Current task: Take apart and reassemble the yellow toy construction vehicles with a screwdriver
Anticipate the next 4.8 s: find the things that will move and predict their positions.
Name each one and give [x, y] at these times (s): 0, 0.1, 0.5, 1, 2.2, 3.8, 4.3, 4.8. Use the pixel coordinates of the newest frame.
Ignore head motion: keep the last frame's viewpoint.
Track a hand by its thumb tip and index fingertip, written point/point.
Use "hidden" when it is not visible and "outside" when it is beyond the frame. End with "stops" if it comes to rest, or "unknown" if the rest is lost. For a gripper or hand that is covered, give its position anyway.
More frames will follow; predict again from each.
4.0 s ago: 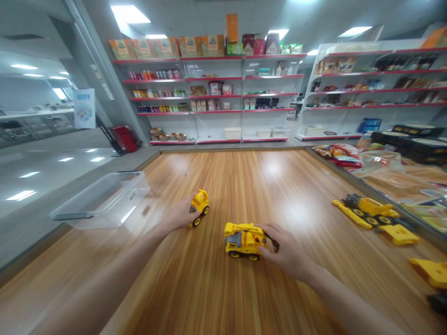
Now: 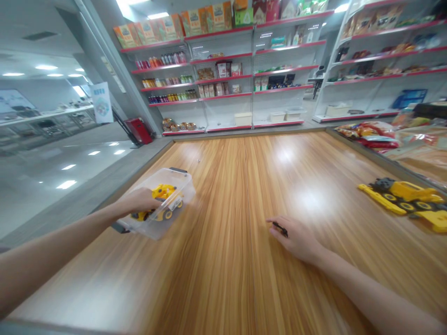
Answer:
yellow toy crane truck: [158, 202] [160, 204] [171, 212] [186, 205] [197, 216] [171, 199] stops
clear plastic bin: [158, 205] [159, 206] [169, 214] [159, 230] [183, 231] [200, 216] stops
black screwdriver: [279, 229] [279, 229] [218, 252] hidden hidden hidden hidden hidden
right hand: [274, 229]/[267, 223] [273, 229]/[266, 223] [213, 259]/[207, 240] [191, 248]/[196, 244] [219, 243]/[222, 241] outside unknown

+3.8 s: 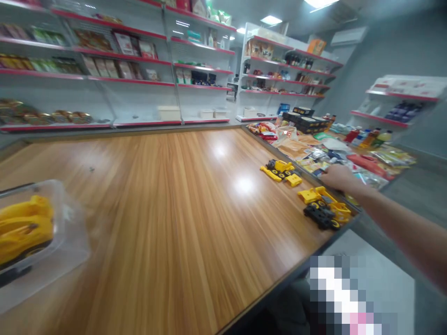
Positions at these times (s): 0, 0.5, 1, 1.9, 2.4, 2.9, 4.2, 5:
black screwdriver: hidden hidden hidden [237, 206] [248, 221] [262, 240] [225, 253] [220, 249]
black toy chassis: [318, 217] [318, 217] [327, 217] [211, 242] [193, 250] [190, 251] [169, 246] [171, 253]
pile of yellow and gray toy parts: [326, 204] [326, 204] [332, 204] [224, 220] [199, 227] stops

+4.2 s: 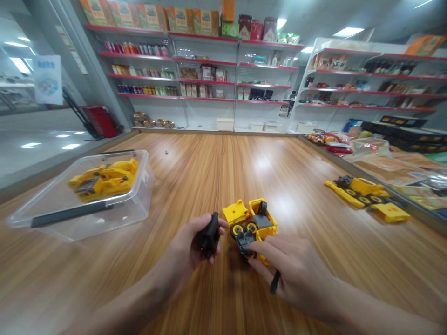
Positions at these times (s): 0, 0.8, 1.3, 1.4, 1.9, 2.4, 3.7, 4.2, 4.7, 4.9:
black screwdriver: [275, 281] [265, 271] [262, 268] [259, 264] [253, 254] [269, 254] [267, 255] [270, 263] [267, 264] [267, 267]
black toy chassis: [209, 236] [207, 248] [210, 255] [210, 256] [224, 272] [230, 277] [231, 285] [231, 295] [227, 294] [226, 296]
black and yellow toy wheel: hidden hidden hidden hidden [247, 241] [243, 249] [242, 252] [242, 256] [243, 258] [244, 263]
left hand: [210, 215]/[224, 225] [210, 215]/[228, 243] [217, 218]/[226, 249] [220, 222]/[227, 252] [231, 294]/[246, 252] [239, 319]/[246, 236] outside/[253, 235] outside/[251, 235] outside/[248, 234] outside/[245, 233]
right hand: [256, 259]/[249, 255] [256, 248]/[252, 245] [253, 254]/[256, 253] [253, 253]/[255, 251] [251, 252]/[249, 245] [249, 256]/[247, 254] [245, 264]/[243, 248] [247, 272]/[244, 258] [245, 274]/[244, 258] [248, 276]/[240, 254]

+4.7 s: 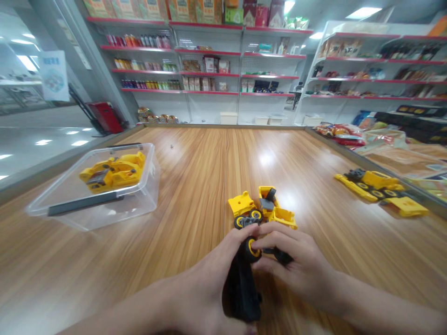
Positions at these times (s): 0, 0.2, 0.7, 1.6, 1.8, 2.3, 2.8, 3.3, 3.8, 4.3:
black toy chassis: [242, 283] [242, 284] [253, 278] [238, 287] [236, 284] [237, 285] [239, 287] [239, 289] stops
black and yellow toy wheel: [252, 249] [253, 253] [252, 245] [249, 256] [248, 255] [248, 255] [249, 257] [251, 259] stops
left hand: outside/[259, 225] outside/[256, 225] [246, 272]/[255, 229] [232, 270]/[256, 245] [230, 265]/[255, 243] [230, 268]/[257, 244] [233, 271]/[256, 243] [238, 271]/[248, 247] [236, 275]/[248, 249] [235, 275]/[248, 250]
right hand: [256, 264]/[255, 249] [258, 266]/[251, 245] [259, 259]/[254, 247] [270, 250]/[267, 254] [268, 256]/[263, 255] [266, 255]/[259, 254] [265, 257]/[258, 257] [267, 264]/[262, 265] [267, 268]/[262, 266] [268, 268]/[264, 267]

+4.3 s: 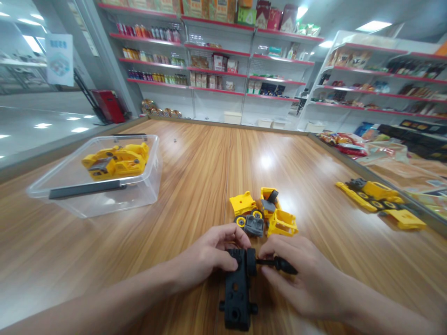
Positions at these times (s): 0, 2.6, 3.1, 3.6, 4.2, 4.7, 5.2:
black screwdriver: [278, 264] [270, 267] [271, 266] [274, 253] [273, 257] [270, 261] [277, 256]
black toy chassis: [237, 289] [235, 283] [235, 283] [235, 283] [235, 283] [235, 283] [243, 263]
black and yellow toy wheel: [251, 262] [247, 259] [247, 259] [247, 259] [247, 259] [247, 259] [259, 248]
black and yellow toy wheel: [241, 222] [241, 222] [241, 222] [241, 222] [228, 223] [230, 223] [229, 226]
right hand: [267, 269]/[263, 268] [263, 270]/[261, 273] [263, 270]/[260, 273] [266, 257]/[265, 262] [264, 257]/[262, 265] [256, 278]/[244, 246] [264, 263]/[260, 243]

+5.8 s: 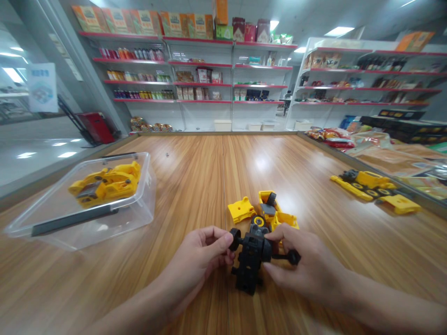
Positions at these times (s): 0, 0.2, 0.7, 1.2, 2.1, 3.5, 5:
black screwdriver: [286, 257] [287, 258] [280, 263] [277, 265] [284, 261] [282, 267] [283, 276]
black toy chassis: [250, 262] [249, 264] [245, 268] [261, 294] [242, 273] [239, 272] [237, 292]
black and yellow toy wheel: [267, 250] [267, 252] [261, 253] [249, 252] [229, 251] [225, 252] [224, 268]
black and yellow toy wheel: [234, 239] [236, 240] [240, 248] [252, 268] [252, 252] [255, 258] [257, 270]
left hand: [235, 233]/[234, 246] [237, 238]/[235, 245] [245, 263]/[238, 236] [259, 299]/[262, 239] [247, 273]/[246, 249] [248, 270]/[244, 251] [257, 284]/[255, 263]
right hand: [270, 264]/[268, 247] [269, 266]/[269, 252] [269, 267]/[261, 248] [268, 270]/[250, 251] [269, 258]/[257, 250] [269, 263]/[273, 276] [271, 276]/[276, 290]

